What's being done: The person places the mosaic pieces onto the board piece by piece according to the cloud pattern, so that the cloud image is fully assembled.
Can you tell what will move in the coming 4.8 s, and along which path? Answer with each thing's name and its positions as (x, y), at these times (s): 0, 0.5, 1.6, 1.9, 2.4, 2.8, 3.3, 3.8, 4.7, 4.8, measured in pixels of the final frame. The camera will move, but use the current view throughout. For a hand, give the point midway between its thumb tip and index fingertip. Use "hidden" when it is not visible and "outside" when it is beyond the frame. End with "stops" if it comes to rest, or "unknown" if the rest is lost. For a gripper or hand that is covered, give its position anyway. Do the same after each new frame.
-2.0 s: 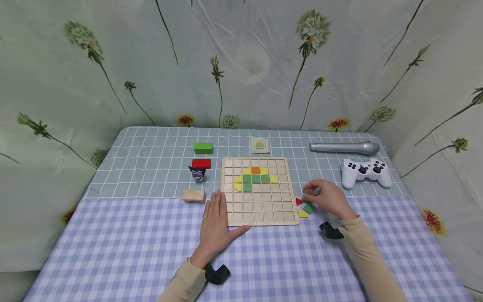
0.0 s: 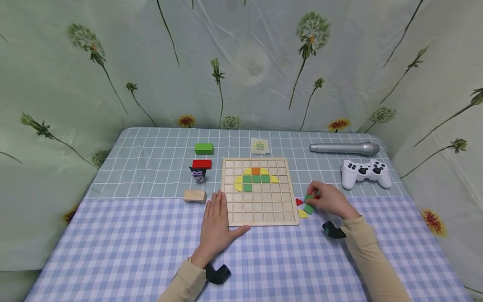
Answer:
green square tile: (309, 197) (282, 189) (256, 188) stops
green square tile: (309, 209) (309, 209) (309, 209) (309, 209) (309, 209) (308, 208) (310, 208) (292, 194) (266, 187) (266, 187)
right hand: (306, 199) (279, 191) (256, 188) (275, 190) (307, 204) (309, 211) (309, 210) (292, 196) (265, 186) (265, 187)

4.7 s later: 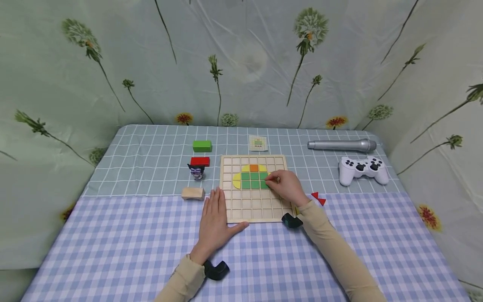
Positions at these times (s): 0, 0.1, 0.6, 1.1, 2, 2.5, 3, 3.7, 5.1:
yellow quarter-circle tile: (300, 211) (300, 211) (300, 211) (300, 211) (299, 212) (287, 194) (274, 184) stops
right hand: (264, 183) (263, 184) (285, 189) (301, 207) (299, 214) (286, 192) (275, 184) (275, 185) (298, 200)

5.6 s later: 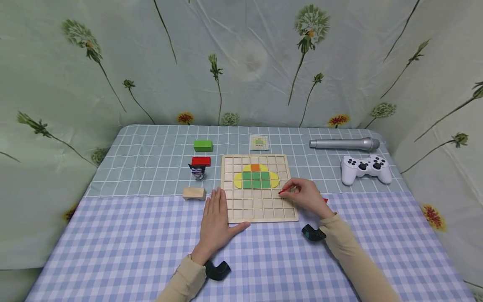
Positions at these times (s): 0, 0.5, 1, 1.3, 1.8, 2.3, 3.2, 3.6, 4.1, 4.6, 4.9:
red triangle tile: (284, 191) (252, 193) (248, 195) stops
red triangle tile: (317, 194) (317, 194) (317, 194) (317, 194) (317, 194) (317, 194) (316, 192) (311, 191) (277, 190) (257, 194) (256, 195)
right hand: (280, 194) (250, 194) (245, 195) (247, 196) (285, 193) (318, 193) (315, 193) (311, 193) (276, 192) (253, 195) (254, 194)

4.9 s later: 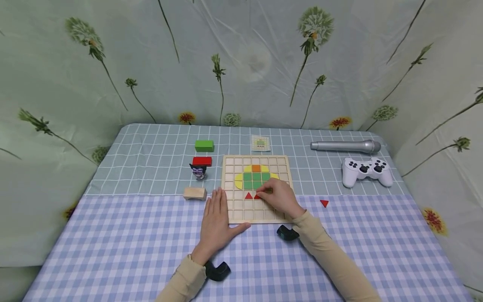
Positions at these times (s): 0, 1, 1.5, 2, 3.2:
red triangle tile: (325, 203) (324, 202) (324, 202) (315, 197) (267, 196)
right hand: (255, 195) (317, 196) (324, 205) (315, 200) (265, 195)

